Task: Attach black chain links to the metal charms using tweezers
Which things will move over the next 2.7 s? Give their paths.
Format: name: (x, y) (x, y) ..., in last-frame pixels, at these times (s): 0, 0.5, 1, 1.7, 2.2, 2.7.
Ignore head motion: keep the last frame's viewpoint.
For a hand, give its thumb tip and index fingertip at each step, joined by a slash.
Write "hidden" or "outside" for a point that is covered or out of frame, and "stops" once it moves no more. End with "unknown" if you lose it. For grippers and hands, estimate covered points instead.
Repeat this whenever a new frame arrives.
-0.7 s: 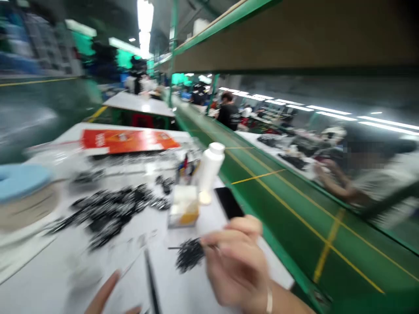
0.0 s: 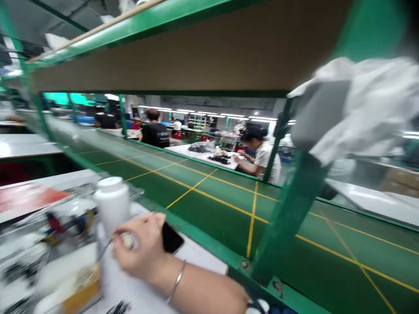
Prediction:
thin metal pick with black tip: (106, 249) (100, 261) (61, 296) stops
right hand: (119, 236)/(121, 231) (115, 248)/(119, 240) unknown

